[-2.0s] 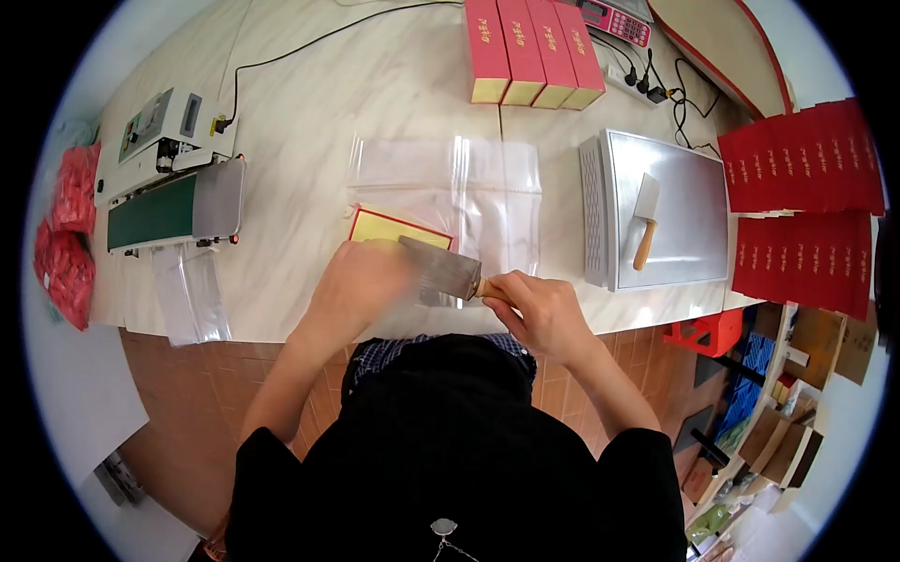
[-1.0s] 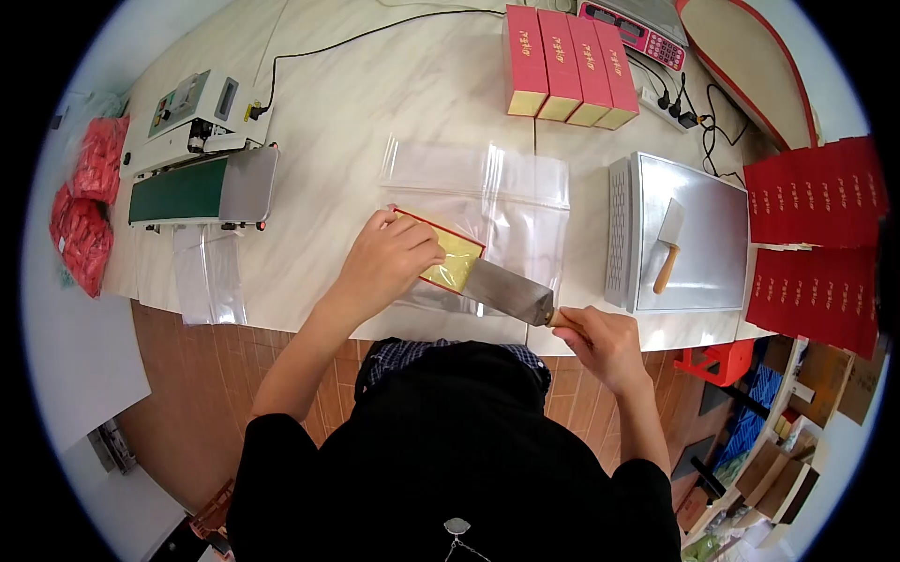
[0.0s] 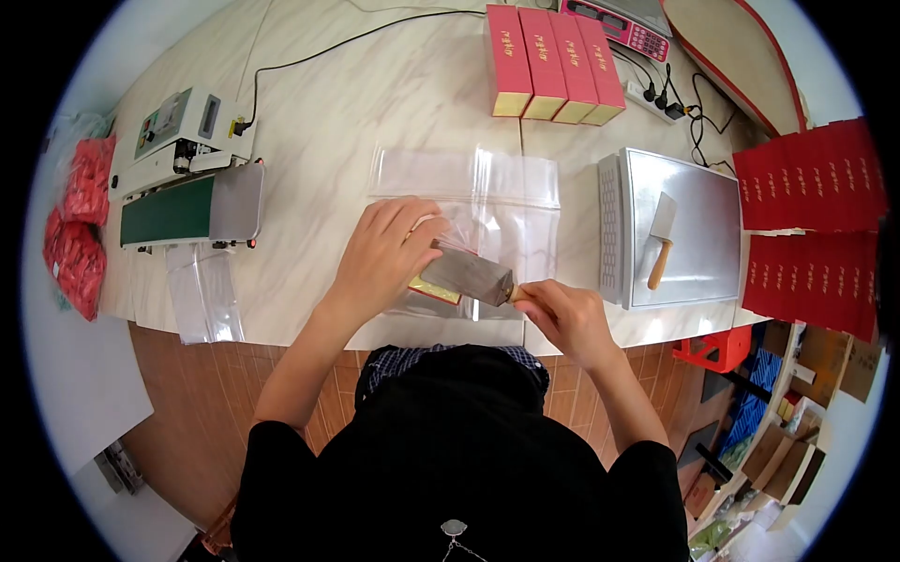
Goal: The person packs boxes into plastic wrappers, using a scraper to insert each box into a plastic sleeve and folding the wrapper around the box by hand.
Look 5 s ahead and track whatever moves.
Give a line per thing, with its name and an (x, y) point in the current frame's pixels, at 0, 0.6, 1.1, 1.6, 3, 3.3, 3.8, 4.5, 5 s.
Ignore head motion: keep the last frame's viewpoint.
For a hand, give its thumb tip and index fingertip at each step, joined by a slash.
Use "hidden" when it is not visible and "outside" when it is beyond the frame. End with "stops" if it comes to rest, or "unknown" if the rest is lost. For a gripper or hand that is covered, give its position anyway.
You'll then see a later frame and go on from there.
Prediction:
red box with gold ends in clear wrap: (422, 270) (422, 268) (415, 261) (473, 222) (402, 266) (404, 266) (400, 264) (406, 263) (407, 263)
worn metal scraper with wooden handle: (494, 284) (497, 286) (691, 265) (679, 269) stops
metal scraper with wooden handle: (661, 236) (661, 236) (661, 236) (661, 236) (661, 236) (661, 235) (634, 219) (495, 311) (466, 291)
left hand: (437, 246)/(436, 235) (417, 265)/(426, 251) (406, 291)/(388, 219) (474, 231)/(434, 191) (330, 251)/(334, 223) (409, 280)/(406, 289) (436, 283)/(425, 281) (404, 266)/(394, 260) (386, 266)/(388, 261)
right hand: (518, 307)/(529, 294) (527, 301)/(535, 293) (694, 275)/(688, 283) (543, 276)/(565, 255) (472, 286)/(500, 227) (651, 249)/(667, 247) (640, 240)/(643, 240) (519, 335)/(528, 326) (490, 312)/(503, 303)

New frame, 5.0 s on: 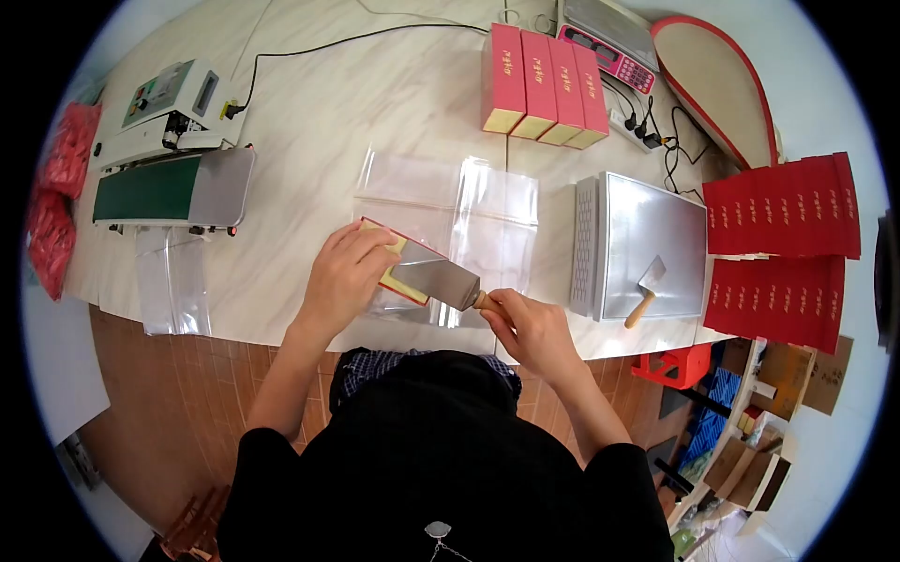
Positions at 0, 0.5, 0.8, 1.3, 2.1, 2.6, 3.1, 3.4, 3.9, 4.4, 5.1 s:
metal scraper with wooden handle: (463, 291) (463, 286) (494, 304) (451, 273) (423, 289) (454, 301) (419, 316) (423, 288) (452, 299) (482, 319) (415, 272)
left hand: (386, 262)/(388, 257) (386, 267)/(391, 259) (377, 270)/(382, 261) (352, 276)/(359, 262) (398, 287)/(389, 280) (398, 267)/(389, 264) (402, 264)/(397, 258) (362, 222)/(372, 213) (319, 236)/(368, 211) (308, 228)/(362, 208) (316, 226)/(377, 211)
right hand: (486, 312)/(498, 304) (488, 308)/(501, 306) (520, 324)/(526, 311) (477, 301)/(482, 286) (453, 303)/(458, 295) (481, 325)/(489, 312) (450, 333)/(454, 318) (452, 310)/(460, 301) (477, 326)/(487, 315) (507, 341)/(514, 330) (440, 292)/(458, 290)

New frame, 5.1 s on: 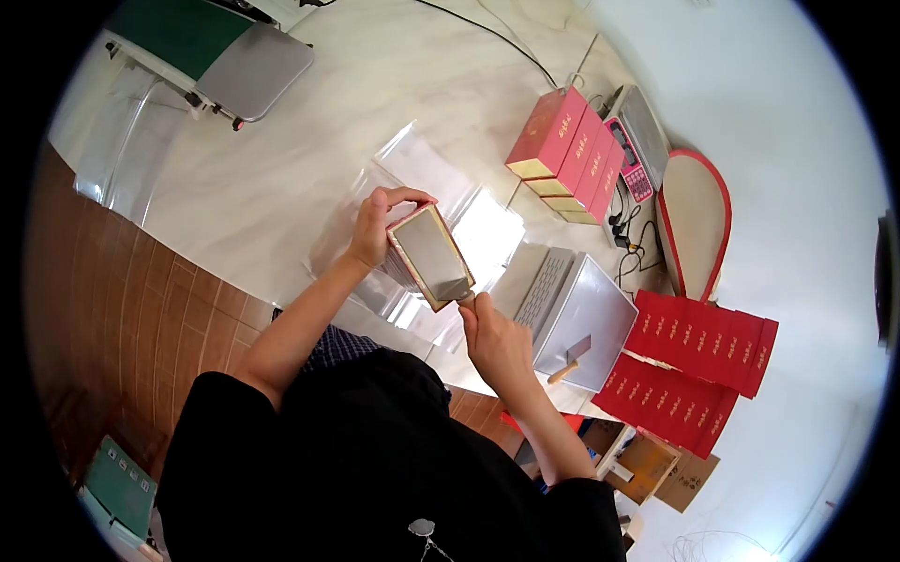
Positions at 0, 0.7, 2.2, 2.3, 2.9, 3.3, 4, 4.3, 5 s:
red box with gold ends in clear wrap: (429, 259) (429, 258) (440, 255) (454, 264) (433, 273) (458, 273) (487, 294) (494, 296) (485, 288)
worn metal scraper with wooden handle: (572, 358) (572, 358) (572, 358) (572, 358) (572, 358) (572, 358) (572, 358) (574, 356) (579, 326)
metal scraper with wooden handle: (450, 281) (452, 282) (579, 325) stops
left hand: (381, 188)/(431, 203) (376, 186)/(424, 203) (350, 253)/(376, 272) (345, 229)/(394, 247) (439, 297)/(428, 212) (453, 246)/(455, 193) (489, 259)/(504, 252) (504, 258)/(504, 254) (491, 290)/(482, 286)
right hand: (463, 309)/(478, 313) (462, 306)/(479, 310) (431, 273)/(477, 228) (465, 313)/(527, 270) (419, 299)/(469, 265) (470, 286)/(509, 256) (592, 362)/(597, 361) (569, 368)/(571, 376) (578, 351)/(576, 347)

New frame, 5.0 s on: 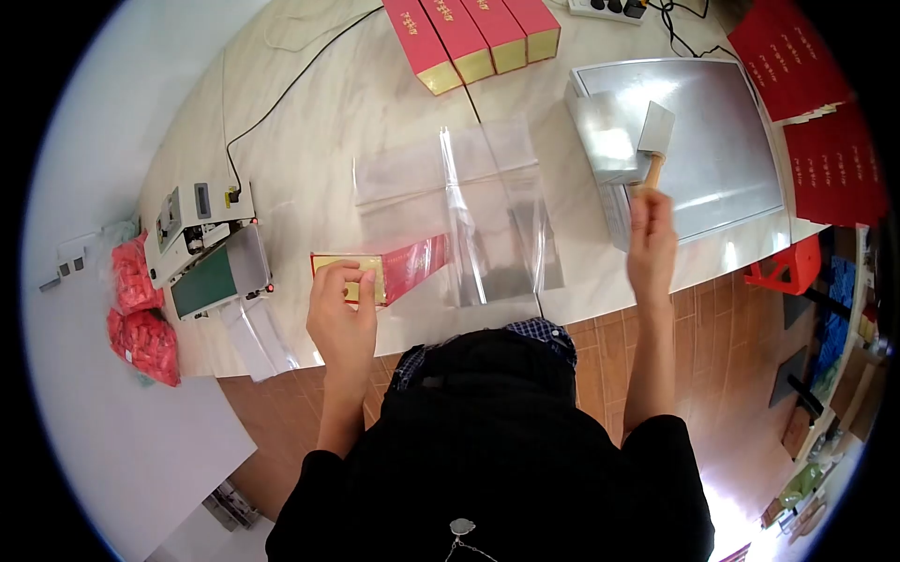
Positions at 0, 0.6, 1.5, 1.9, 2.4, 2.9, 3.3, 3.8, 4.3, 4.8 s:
red box with gold ends in clear wrap: (368, 275) (353, 278) (345, 276) (338, 277) (338, 278) (347, 277) (348, 277) (337, 285) (352, 280) (348, 281)
worn metal scraper with wooden handle: (624, 163) (439, 280) (371, 298) (366, 302) (366, 309) (396, 323) (370, 310) (357, 291) (356, 292) (541, 206)
left hand: (371, 273)/(358, 280) (351, 268)/(341, 273) (363, 322)/(354, 307) (340, 305)/(332, 301) (341, 294)/(329, 291) (344, 285)/(334, 284) (335, 278)/(331, 275) (325, 270)/(319, 256) (344, 281)/(342, 280) (316, 315)/(271, 256)
right hand: (635, 202)/(637, 195) (480, 290)/(483, 276) (411, 312)/(415, 304) (407, 317)/(410, 303) (414, 326)/(412, 310) (452, 336)/(454, 316) (423, 319)/(426, 304) (412, 300)/(417, 287) (412, 299)/(426, 292) (601, 227)/(604, 224)

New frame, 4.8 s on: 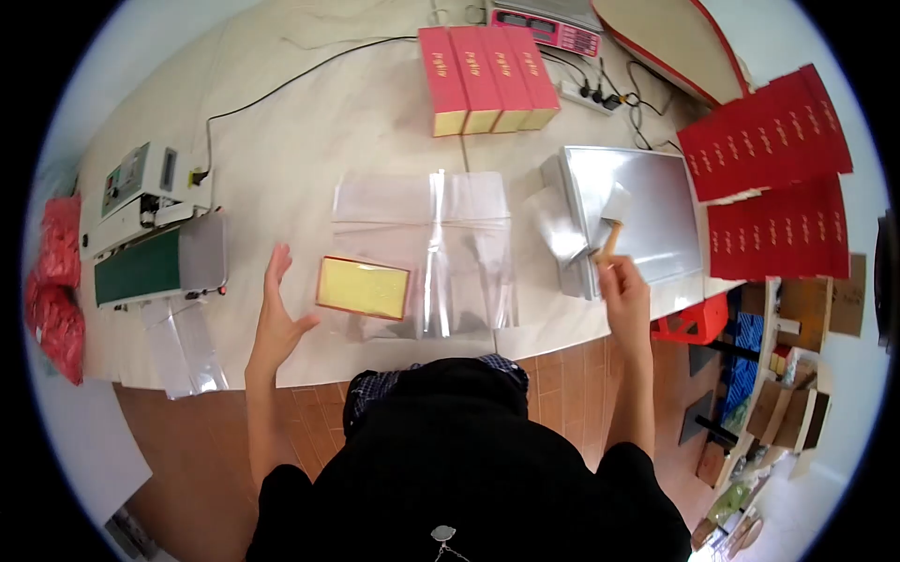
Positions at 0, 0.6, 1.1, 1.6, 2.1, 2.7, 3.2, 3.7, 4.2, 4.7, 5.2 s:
red box with gold ends in clear wrap: (364, 288) (378, 262) (478, 256) (399, 283) (360, 283) stops
worn metal scraper with wooden handle: (577, 244) (634, 253) stops
metal scraper with wooden handle: (613, 219) (613, 219) (613, 219) (613, 219) (613, 219) (614, 218) (474, 300) (442, 299) (415, 284) (420, 288) (444, 263)
left hand: (325, 318)/(274, 245) (373, 290)/(343, 239) (464, 312)/(452, 268) (330, 285)/(352, 250) (295, 283)/(297, 256) (410, 287)/(392, 297) (378, 278)/(368, 283) (348, 266)/(330, 250) (356, 284)/(358, 280) (352, 292)/(354, 285) (350, 301)/(350, 294)
right hand: (602, 266)/(599, 265) (636, 265)/(644, 266) (455, 292)/(496, 264) (426, 324)/(448, 260) (459, 270)/(476, 225) (606, 233)/(618, 241) (507, 309)/(509, 291) (473, 314)/(475, 303) (446, 296)/(450, 288) (453, 300)/(454, 287) (470, 283)/(473, 263)

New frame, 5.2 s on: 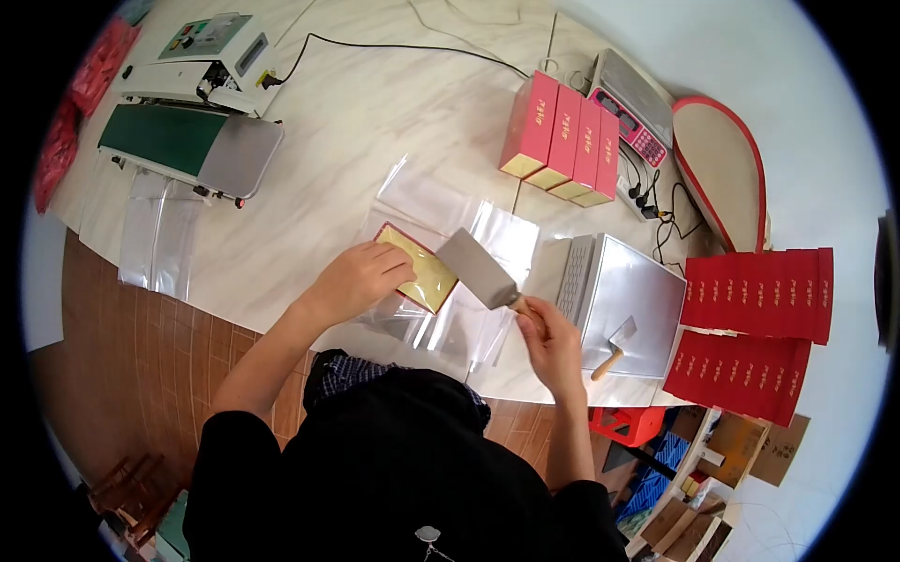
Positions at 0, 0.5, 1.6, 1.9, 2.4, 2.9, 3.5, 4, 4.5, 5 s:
metal scraper with wooden handle: (499, 289) (438, 288) (482, 333) (456, 341) (437, 297) (458, 317) (437, 301) (421, 284) (422, 287) (507, 283)
left hand: (399, 283)/(404, 277) (357, 273)/(385, 249) (416, 275)/(405, 271) (415, 276)/(409, 269) (392, 227)/(405, 219) (347, 228)/(388, 202) (339, 223)/(398, 212) (343, 221)/(397, 217) (343, 223)/(386, 217) (348, 250)/(372, 216)
right hand: (519, 317)/(527, 301) (469, 312)/(473, 297) (512, 353)/(513, 341) (490, 356)/(489, 343) (472, 316)/(473, 301) (490, 340)/(491, 328) (477, 323)/(479, 312) (452, 308)/(465, 306) (452, 313)/(465, 312) (529, 307)/(520, 313)

